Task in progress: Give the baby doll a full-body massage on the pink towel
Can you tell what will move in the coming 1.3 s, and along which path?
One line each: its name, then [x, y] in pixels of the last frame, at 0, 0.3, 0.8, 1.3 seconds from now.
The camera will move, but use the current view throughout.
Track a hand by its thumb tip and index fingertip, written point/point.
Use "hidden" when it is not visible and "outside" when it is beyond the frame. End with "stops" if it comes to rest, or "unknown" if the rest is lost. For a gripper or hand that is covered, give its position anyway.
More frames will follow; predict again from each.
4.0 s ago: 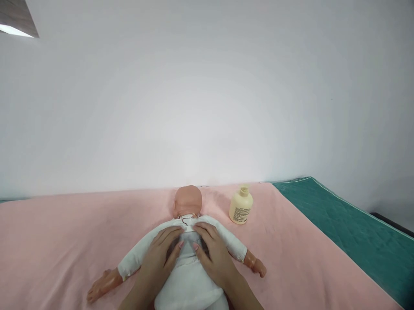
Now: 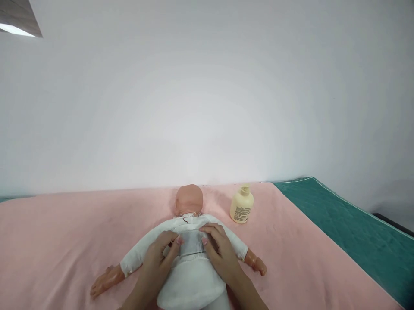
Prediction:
left hand: [180, 236]/[182, 245] [184, 237]/[188, 236] [182, 238]/[186, 229] [182, 239]/[185, 226]

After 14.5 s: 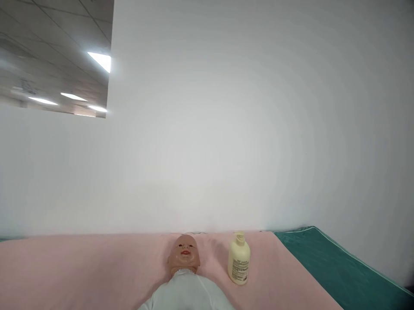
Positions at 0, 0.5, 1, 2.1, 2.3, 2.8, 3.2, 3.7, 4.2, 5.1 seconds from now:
baby doll in white clothes: [186, 291] [186, 291] [184, 275] [183, 286] stops

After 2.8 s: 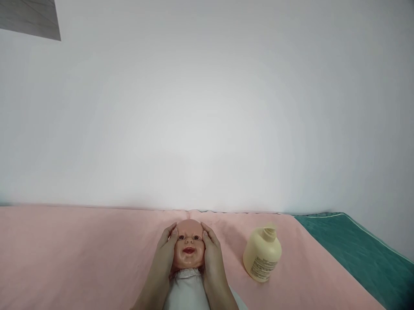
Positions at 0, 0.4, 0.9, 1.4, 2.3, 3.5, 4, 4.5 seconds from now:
left hand: [177, 227]/[177, 223] [184, 227]/[179, 225] [180, 226]/[178, 224] [183, 227]/[178, 224] [178, 227]/[179, 224] [184, 226]/[179, 226] stops

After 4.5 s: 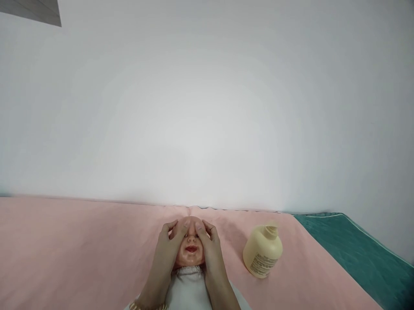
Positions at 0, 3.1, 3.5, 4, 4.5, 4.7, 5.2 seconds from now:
left hand: [187, 222]/[179, 224] [185, 247]/[172, 227] [184, 249]/[172, 226] unknown
right hand: [199, 222]/[201, 221] [215, 251]/[215, 236] [196, 253]/[206, 227] [205, 243]/[206, 226] [197, 254]/[206, 227] [200, 249]/[206, 227] [203, 241]/[205, 226]

